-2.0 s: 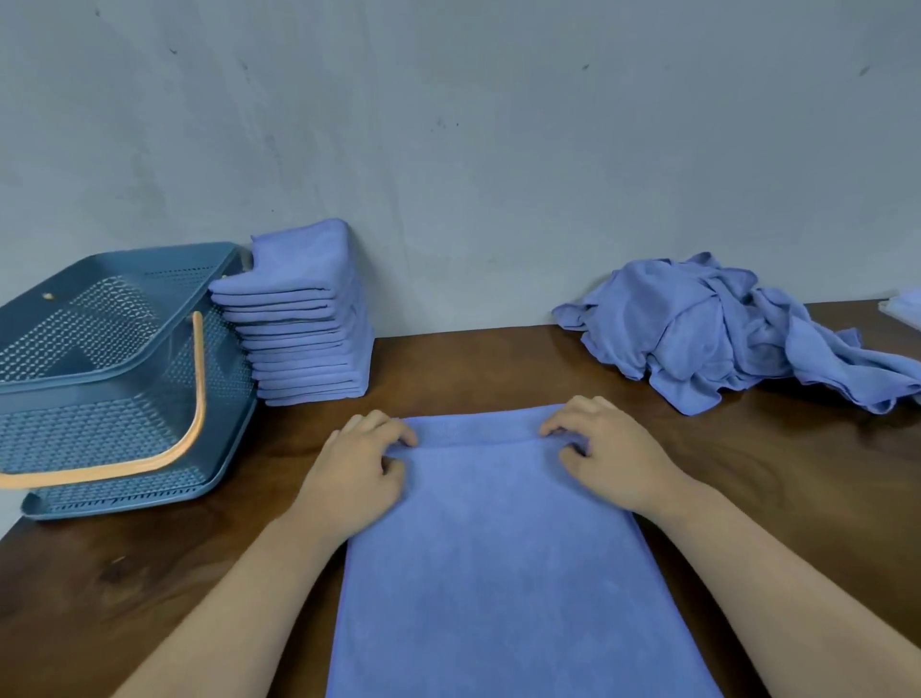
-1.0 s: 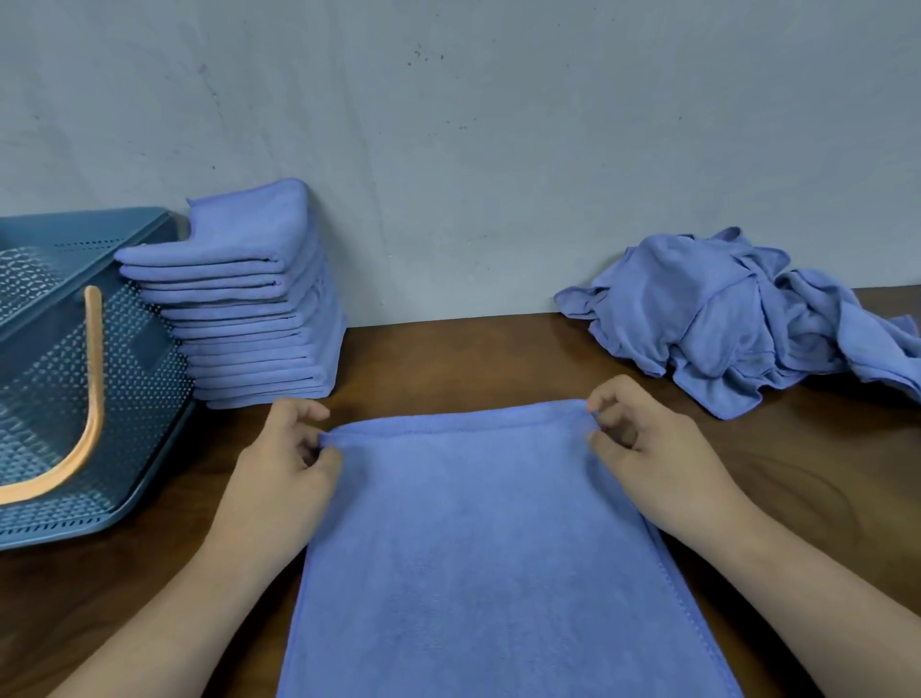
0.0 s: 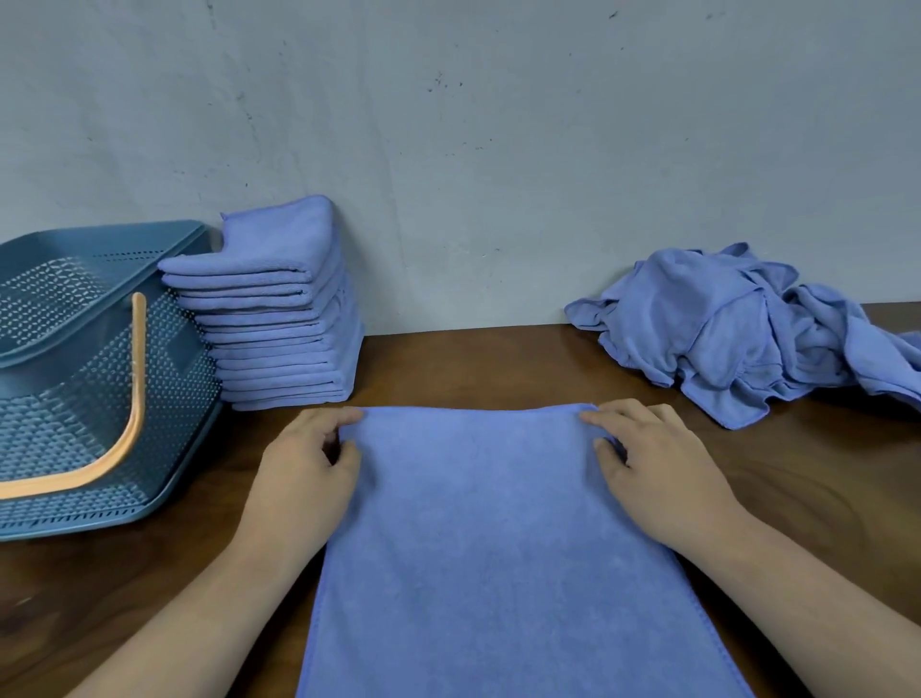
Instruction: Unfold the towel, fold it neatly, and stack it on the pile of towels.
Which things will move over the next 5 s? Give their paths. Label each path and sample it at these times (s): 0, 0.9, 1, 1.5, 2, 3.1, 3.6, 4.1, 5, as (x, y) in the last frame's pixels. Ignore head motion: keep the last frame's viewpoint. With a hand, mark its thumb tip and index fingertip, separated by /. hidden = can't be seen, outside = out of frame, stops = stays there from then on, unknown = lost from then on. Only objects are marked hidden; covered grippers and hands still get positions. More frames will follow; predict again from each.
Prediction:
blue towel: (497, 554) (506, 574) (506, 574) (506, 574) (506, 574) (506, 574) (515, 573) (507, 580) (511, 548)
left hand: (349, 445)/(366, 415) (464, 506)/(459, 452) (463, 511)/(451, 437) (409, 468)/(395, 418) (430, 518)/(426, 473) outside outside outside (303, 549)/(334, 563)
right hand: (602, 443)/(582, 417) (523, 517)/(496, 466) (518, 525)/(500, 453) (555, 469)/(554, 402) (546, 493)/(530, 438) outside outside outside (740, 524)/(702, 513)

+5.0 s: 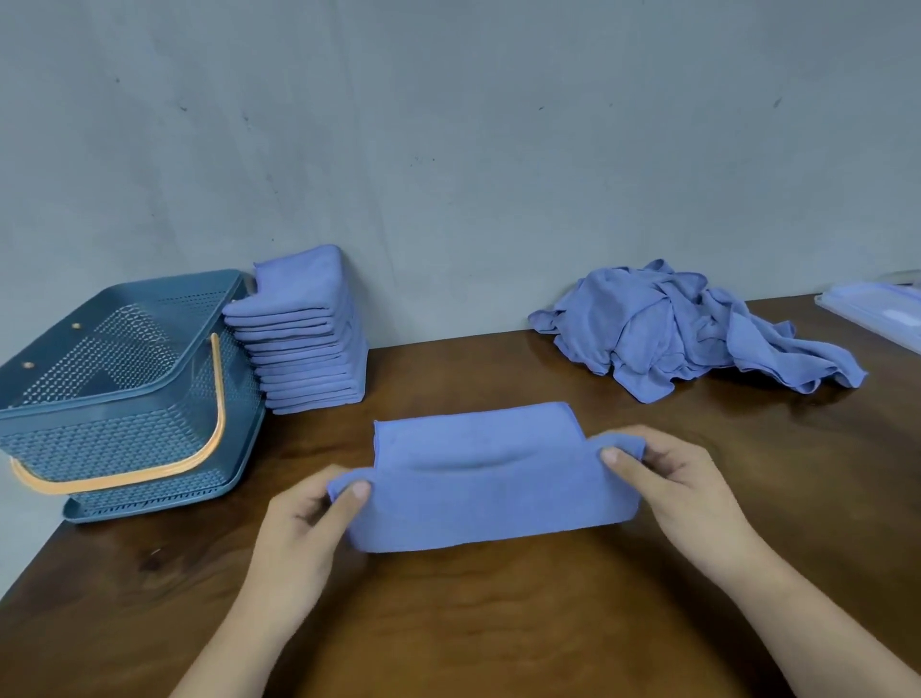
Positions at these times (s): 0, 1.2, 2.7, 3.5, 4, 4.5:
blue towel: (486, 486) (482, 460) (481, 452) (502, 468) (503, 466) (507, 460)
left hand: (364, 473)/(377, 488) (381, 433)/(383, 397) (457, 492)/(441, 430) (493, 460)/(486, 411) (494, 460)/(485, 412) (495, 443)/(490, 403)
right hand: (606, 448)/(587, 444) (561, 413)/(553, 389) (526, 483)/(522, 417) (543, 427)/(547, 409) (565, 415)/(567, 386) (569, 450)/(554, 397)

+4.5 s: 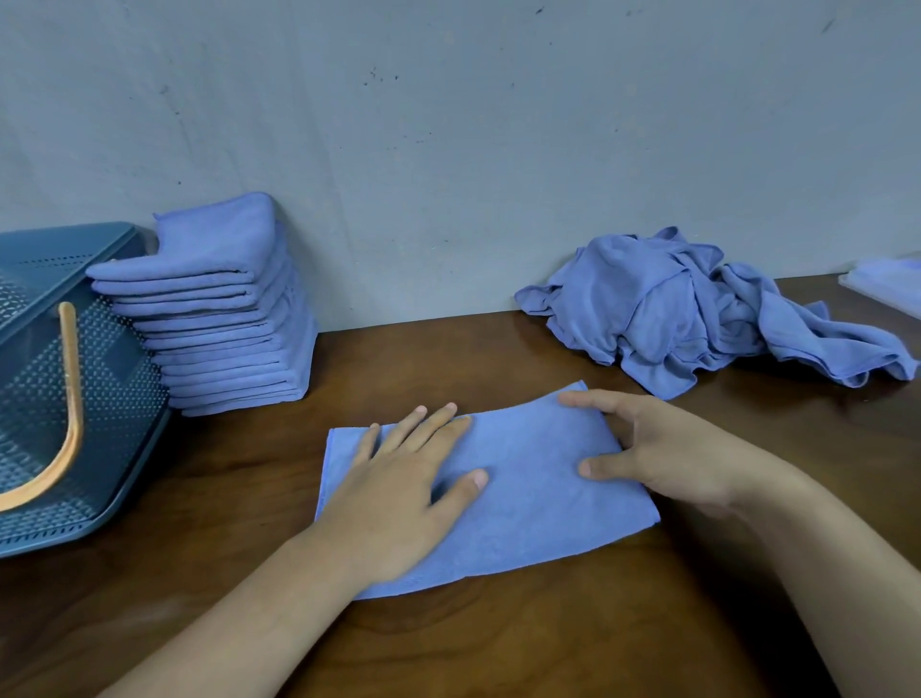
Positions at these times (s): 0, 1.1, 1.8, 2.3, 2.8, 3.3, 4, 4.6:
blue towel: (497, 489) (459, 504) (388, 519) (412, 499) (402, 501) (402, 501) (411, 481) (358, 488)
left hand: (480, 465)/(472, 408) (377, 532)/(377, 452) (370, 530)/(363, 444) (355, 536)/(365, 444) (348, 500)/(335, 416) (364, 527)/(380, 454) (356, 486)/(311, 405) (286, 441)/(304, 418)
right hand: (580, 472)/(557, 399) (507, 429)/(484, 353) (382, 482)/(377, 396) (468, 452)/(440, 436) (448, 503)/(431, 434) (423, 539)/(423, 439) (461, 426)/(464, 420) (396, 434)/(371, 385)

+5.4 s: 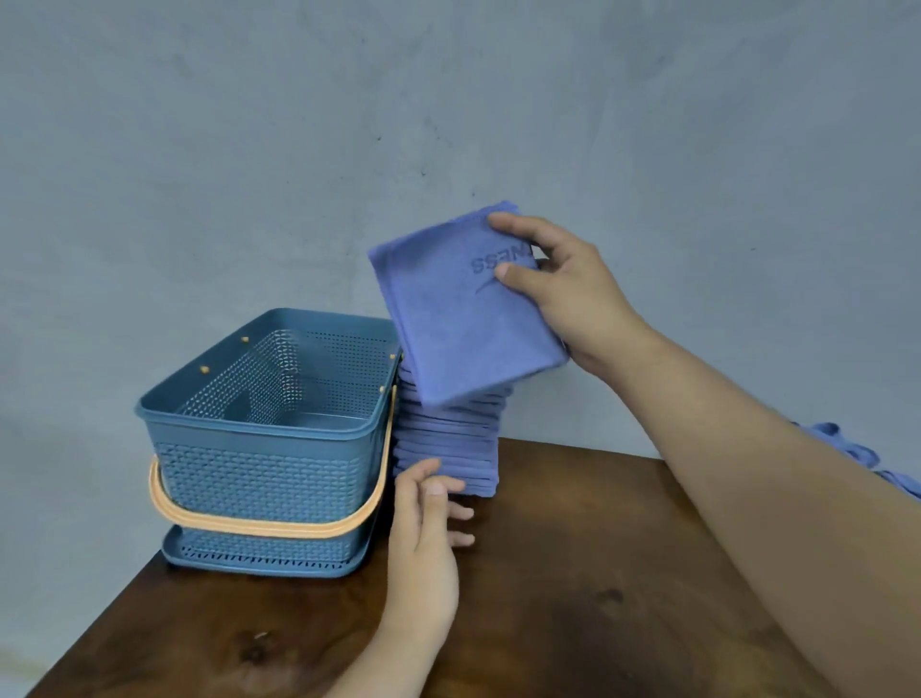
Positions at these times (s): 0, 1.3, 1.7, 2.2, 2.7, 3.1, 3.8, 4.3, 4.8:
blue towel: (463, 305) (445, 333) stops
blue towel: hidden hidden hidden (823, 475) (831, 492) (825, 530) (749, 640) outside outside
left hand: (435, 473)/(442, 462) (477, 504)/(476, 479) (563, 579)/(568, 542) (647, 617)/(664, 575) (640, 614)/(659, 573) (650, 605)/(663, 552) (706, 668)/(735, 650) (630, 556)/(629, 538) (677, 633)/(660, 605)
right hand: (502, 276)/(492, 230) (645, 549)/(633, 525) (721, 561)/(711, 532) (787, 539)/(798, 495) (772, 519)/(792, 471) (701, 623)/(671, 574) (712, 602)/(692, 569) (730, 666)/(699, 662) (698, 590)/(695, 586)

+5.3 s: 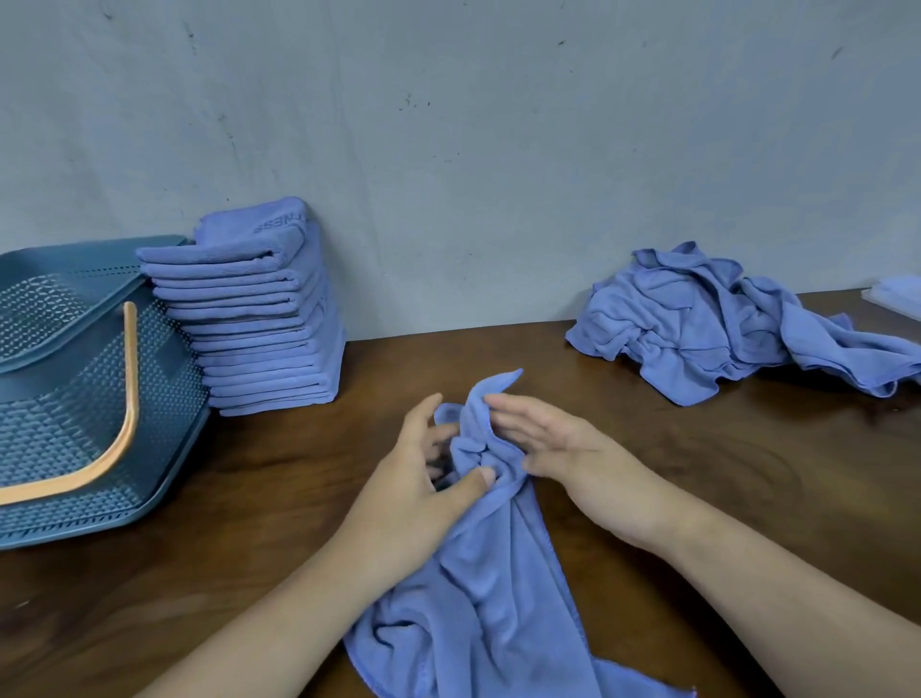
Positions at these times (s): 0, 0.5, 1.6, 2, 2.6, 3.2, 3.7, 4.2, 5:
blue towel: (478, 561) (472, 554) (503, 534) (496, 509) (490, 483) (488, 478) (495, 492) (524, 582) (512, 548)
left hand: (490, 470)/(447, 394) (425, 418)/(442, 445) (442, 434)/(432, 442) (364, 429)/(354, 412) (375, 424)/(352, 397) (381, 634)/(384, 618) (326, 639)/(335, 598) outside (375, 390)/(362, 424)
right hand: (533, 467)/(483, 407) (512, 445)/(516, 388) (566, 436)/(558, 405) (570, 405)/(566, 377) (558, 418)/(547, 398) (658, 675)/(626, 601) (669, 508)/(672, 472) (812, 693)/(731, 592) (566, 400)/(560, 365)

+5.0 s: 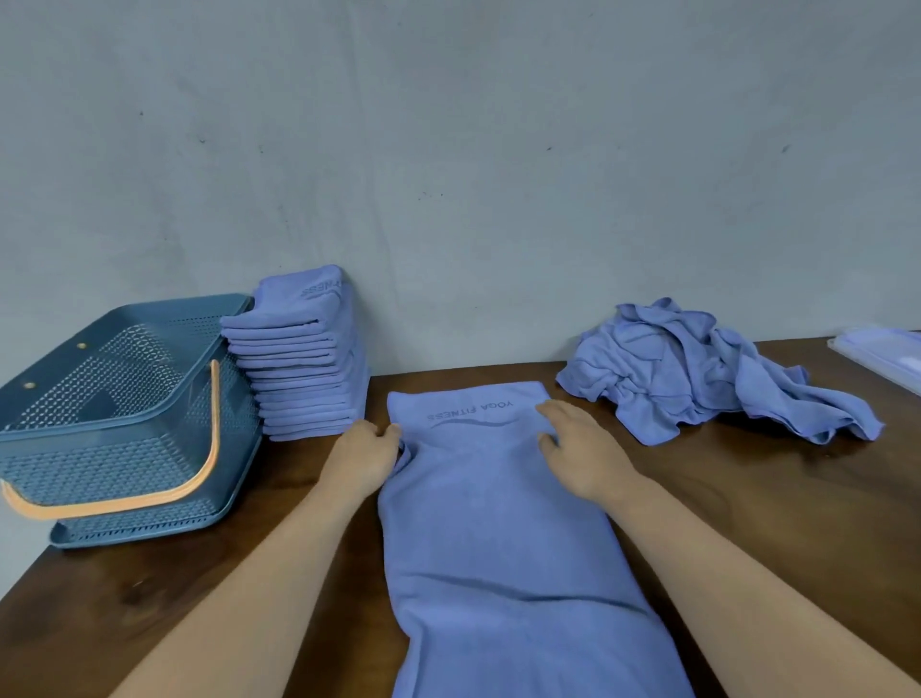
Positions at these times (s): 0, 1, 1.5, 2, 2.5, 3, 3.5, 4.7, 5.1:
blue towel: (504, 554) (491, 526) (491, 526) (491, 526) (491, 526) (489, 523) (488, 528) (481, 519) (474, 473)
left hand: (394, 424)/(383, 451) (434, 399)/(414, 375) (396, 453)/(398, 436) (387, 581)/(400, 563) outside outside outside (355, 552)/(357, 581) (383, 399)/(370, 389)
right hand: (544, 436)/(542, 406) (504, 396)/(520, 366) (555, 429)/(547, 416) (588, 584)/(571, 551) outside outside outside (610, 514)/(591, 523) (544, 385)/(545, 373)

